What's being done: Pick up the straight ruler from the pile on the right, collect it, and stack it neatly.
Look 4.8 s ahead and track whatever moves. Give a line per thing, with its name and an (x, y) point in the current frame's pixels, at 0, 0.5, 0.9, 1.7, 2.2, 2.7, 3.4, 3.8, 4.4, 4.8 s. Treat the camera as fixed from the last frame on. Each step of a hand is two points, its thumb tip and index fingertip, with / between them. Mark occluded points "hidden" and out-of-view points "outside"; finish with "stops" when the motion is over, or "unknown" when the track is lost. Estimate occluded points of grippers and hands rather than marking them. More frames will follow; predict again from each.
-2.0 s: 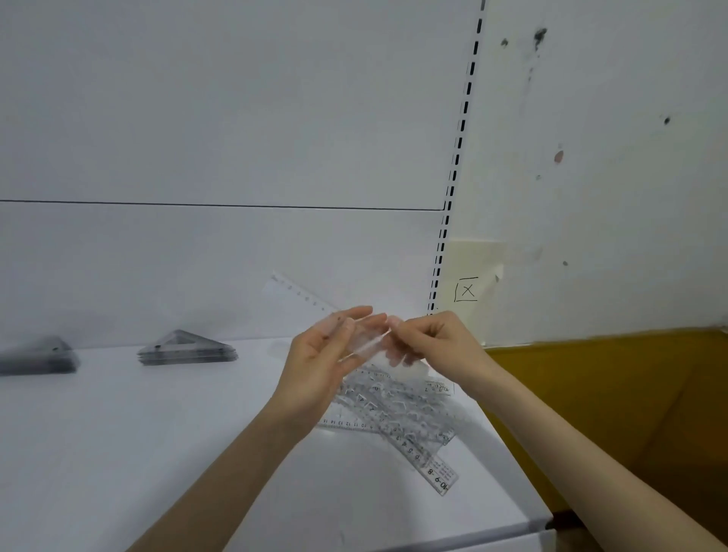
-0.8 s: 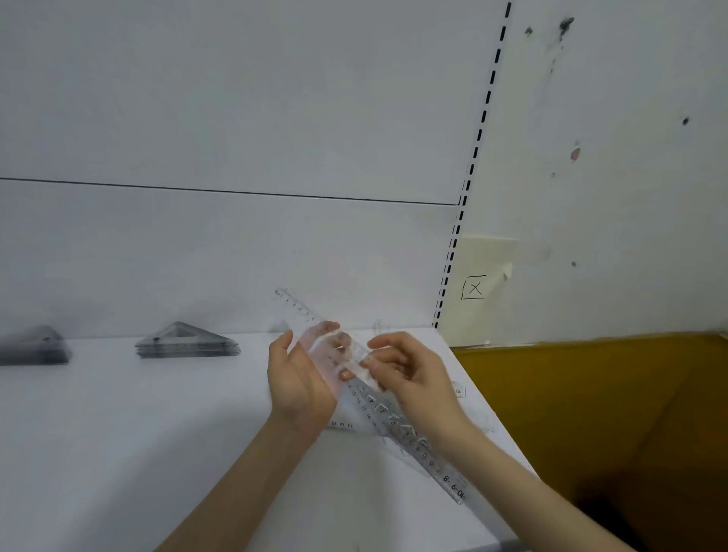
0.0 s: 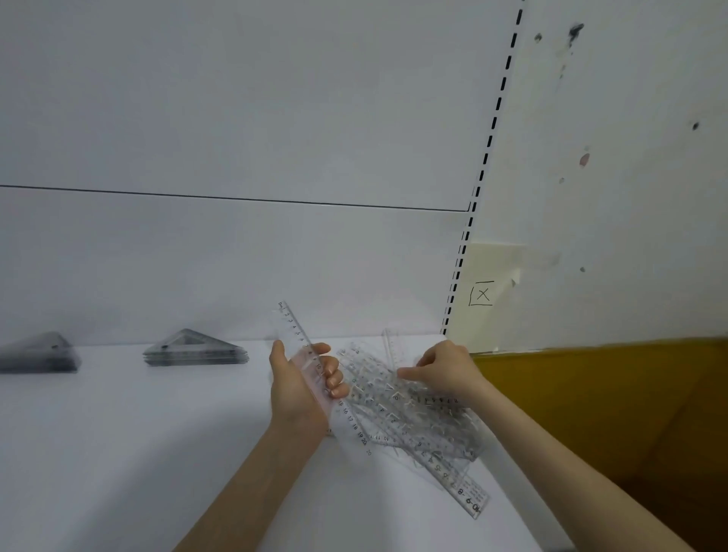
bunch of clear straight rulers: (322, 380) (335, 384) (343, 384) (355, 399) (324, 360) (325, 376) (317, 370) (321, 373) (363, 406) (356, 401)
clear ruler with wavy edge: (407, 385) (403, 330) (376, 329) (355, 396) hidden hidden hidden hidden hidden hidden
clear ruler with wavy edge: hidden hidden hidden hidden hidden hidden (416, 412) (413, 373) (396, 442) (357, 401)
left hand: (285, 337)/(326, 352) (311, 343)/(343, 356) (319, 338)/(354, 357) (350, 355)/(383, 365) (295, 330)/(325, 337) (287, 332)/(332, 344) (301, 347)/(331, 349) (308, 350)/(334, 352) (364, 365)/(397, 380) (354, 356)/(387, 377)
right hand: (395, 370)/(424, 386) (408, 328)/(409, 336) (391, 331)/(393, 338) (336, 399)/(325, 371) (327, 438)/(348, 378) (346, 477)/(355, 416) (410, 435)/(425, 416) (450, 379)/(451, 383) (378, 351)/(389, 323) (358, 311)/(370, 295)

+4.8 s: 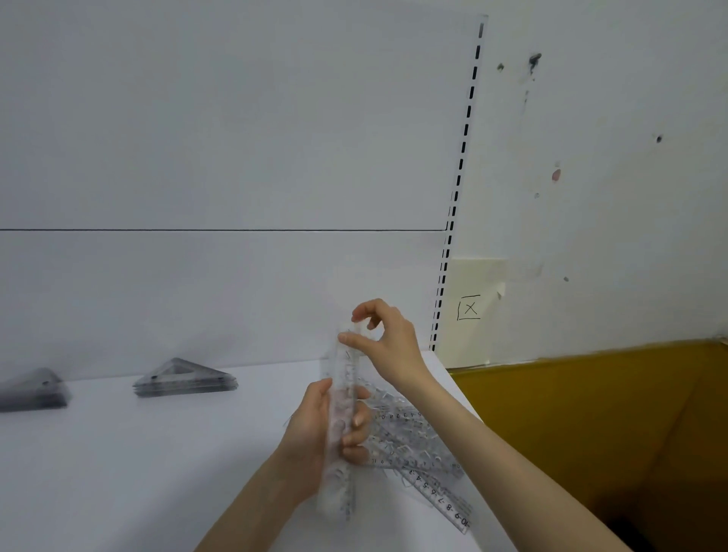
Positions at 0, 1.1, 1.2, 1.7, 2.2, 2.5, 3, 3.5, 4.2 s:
bunch of clear straight rulers: (340, 423) (302, 403) (301, 403) (341, 425) (332, 424) (303, 404) (302, 406) (310, 398) (307, 393)
clear stencil ruler: hidden (398, 414) (397, 397) (342, 425) (332, 424) hidden hidden hidden hidden
clear ruler with black numbers: hidden hidden hidden hidden hidden (394, 414) (386, 397) (342, 370) (308, 390)
left hand: (337, 378)/(369, 398) (291, 366)/(314, 380) (291, 365)/(313, 379) (339, 375)/(365, 401) (325, 367)/(355, 402) (284, 363)/(313, 384) (282, 363)/(312, 383) (287, 362)/(324, 378) (281, 361)/(318, 374)
right hand: (340, 333)/(352, 317) (408, 418)/(416, 413) (418, 392)/(422, 382) (357, 343)/(367, 339) (337, 332)/(336, 315) (406, 417)/(402, 396) (427, 389)/(424, 390) (366, 375)/(370, 381) (320, 450)/(316, 428)

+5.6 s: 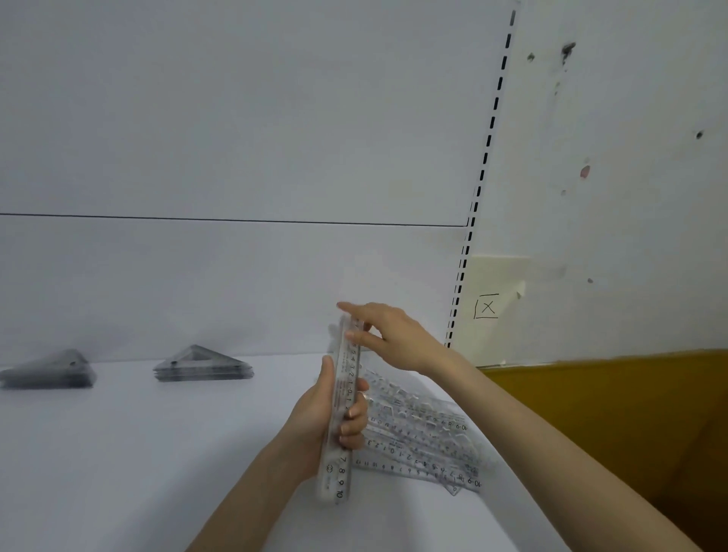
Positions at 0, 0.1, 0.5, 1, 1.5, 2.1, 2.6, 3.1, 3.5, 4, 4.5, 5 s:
bunch of clear straight rulers: (341, 407) (336, 401) (321, 393) (325, 397) (335, 401) (345, 406) (311, 383) (313, 384) (314, 390) (316, 396) (317, 396) (334, 399)
clear stencil ruler: hidden hidden (425, 421) (430, 387) (404, 404) (370, 377) (356, 385) (314, 380) hidden hidden hidden hidden
clear stencil ruler: hidden hidden hidden hidden hidden hidden hidden hidden hidden (410, 401) (410, 393) (371, 373)
left hand: (330, 353)/(365, 390) (320, 352)/(353, 381) (307, 352)/(334, 375) (310, 352)/(339, 376) (326, 357)/(354, 381) (382, 411)/(373, 396) (273, 348)/(322, 361) (289, 348)/(328, 360) (282, 352)/(330, 371) (293, 352)/(327, 374) (295, 352)/(328, 374) (374, 380)/(364, 389)
right hand: (346, 329)/(339, 303) (369, 323)/(366, 307) (415, 420)/(415, 400) (424, 373)/(428, 374) (405, 391)/(398, 314) (406, 322)/(404, 319) (366, 402)/(378, 395) (333, 417)/(335, 425) (338, 424)/(349, 437) (432, 408)/(436, 408) (442, 386)/(435, 402) (375, 375)/(379, 383)

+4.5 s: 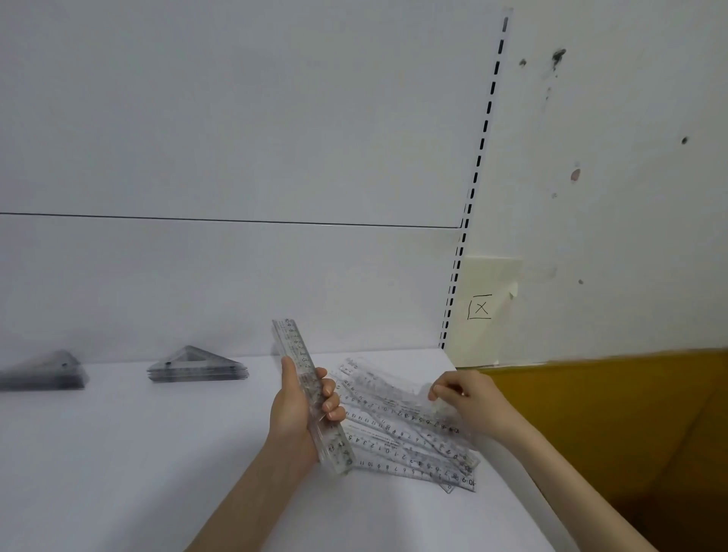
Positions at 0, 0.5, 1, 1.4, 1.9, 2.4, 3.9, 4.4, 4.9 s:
bunch of clear straight rulers: (313, 396) (330, 398) (338, 400) (315, 385) (316, 387) (330, 379) (325, 414) stops
clear stencil ruler: (405, 393) (366, 372) (373, 372) (358, 362) (322, 387) hidden hidden hidden hidden
clear ruler with black numbers: hidden hidden hidden hidden hidden hidden (408, 405) (406, 389) (429, 336)
left hand: (290, 352)/(324, 373) (370, 379)/(359, 388) (377, 391)/(365, 389) (269, 342)/(324, 360) (302, 346)/(336, 366) (312, 338)/(345, 357) (309, 381)/(339, 398) stops
right hand: (436, 386)/(430, 401) (370, 375)/(374, 382) (411, 316)/(402, 312) (409, 389)/(406, 376) (335, 442)/(353, 450) (329, 471)/(366, 448) (435, 406)/(436, 400) (448, 382)/(450, 384) (486, 332)/(482, 323)

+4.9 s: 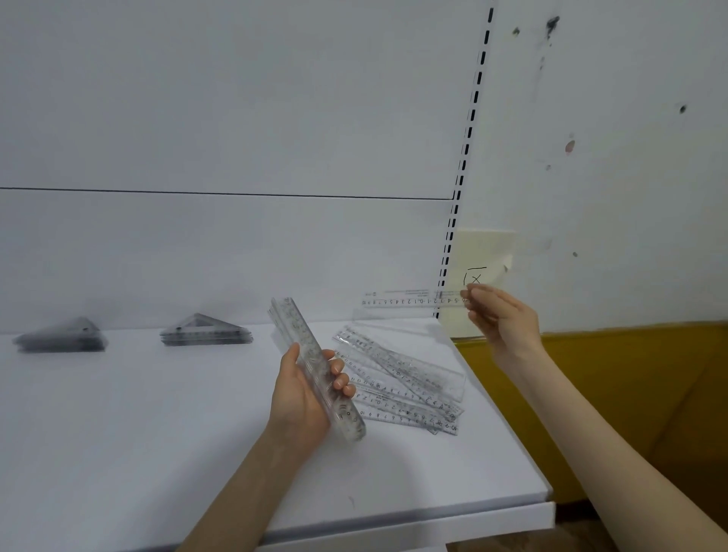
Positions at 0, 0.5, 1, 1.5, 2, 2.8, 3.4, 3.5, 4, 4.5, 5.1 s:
bunch of clear straight rulers: (318, 369) (334, 376) (334, 378) (319, 374) (309, 372) (328, 377) (342, 388) (344, 389) (320, 376) (313, 377) (311, 373)
clear ruler with black numbers: (419, 299) (400, 373) (339, 382) hidden hidden hidden hidden hidden hidden hidden hidden
clear straight ruler: hidden hidden hidden (398, 396) (399, 391) (350, 350) (341, 388) (341, 389) hidden hidden hidden
clear ruler with black numbers: (399, 411) (399, 411) (399, 411) (399, 411) (399, 411) (399, 411) (399, 411) (399, 411) (399, 411) (396, 397) (344, 349)
left hand: (304, 340)/(330, 355) (324, 342)/(349, 362) (328, 344)/(353, 364) (304, 339)/(335, 357) (288, 336)/(320, 355) (315, 341)/(343, 363) (340, 355)/(363, 371) (342, 351)/(363, 369) (305, 335)/(331, 357) (296, 337)/(320, 359) (287, 338)/(319, 353)
right hand: (471, 294)/(468, 287) (387, 287)/(388, 290) (323, 299)/(332, 299) (383, 393)/(392, 380) (407, 385)/(411, 385) (402, 350)/(399, 350) (337, 330)/(337, 288) (338, 331)/(339, 302) (382, 400)/(389, 384) (396, 397)/(410, 389) (354, 352)/(356, 369)

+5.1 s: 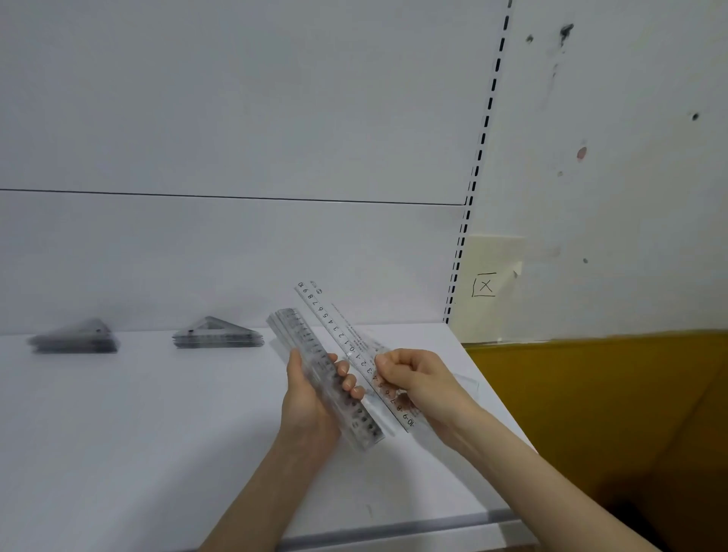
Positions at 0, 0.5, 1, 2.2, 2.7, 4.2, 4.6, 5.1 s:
bunch of clear straight rulers: (325, 378) (336, 383) (320, 367) (358, 403) (329, 363) (334, 378) (362, 393) (360, 394)
clear ruler with black numbers: (361, 355) (373, 300) (326, 357) hidden hidden hidden hidden hidden
clear ruler with wavy edge: hidden hidden hidden hidden hidden (379, 343) (357, 372) (374, 389)
left hand: (301, 342)/(333, 358) (320, 344)/(346, 366) (300, 345)/(341, 343) (346, 341)/(378, 377) (331, 343)/(353, 354) (325, 345)/(341, 358) (355, 351)/(381, 374) (358, 353)/(388, 369)
right hand: (369, 358)/(371, 375) (384, 319)/(385, 310) (354, 382)/(345, 371) (345, 346)/(340, 345) (330, 418)/(356, 378) (440, 347)/(434, 338) (399, 318)/(401, 308) (345, 308)/(344, 302)

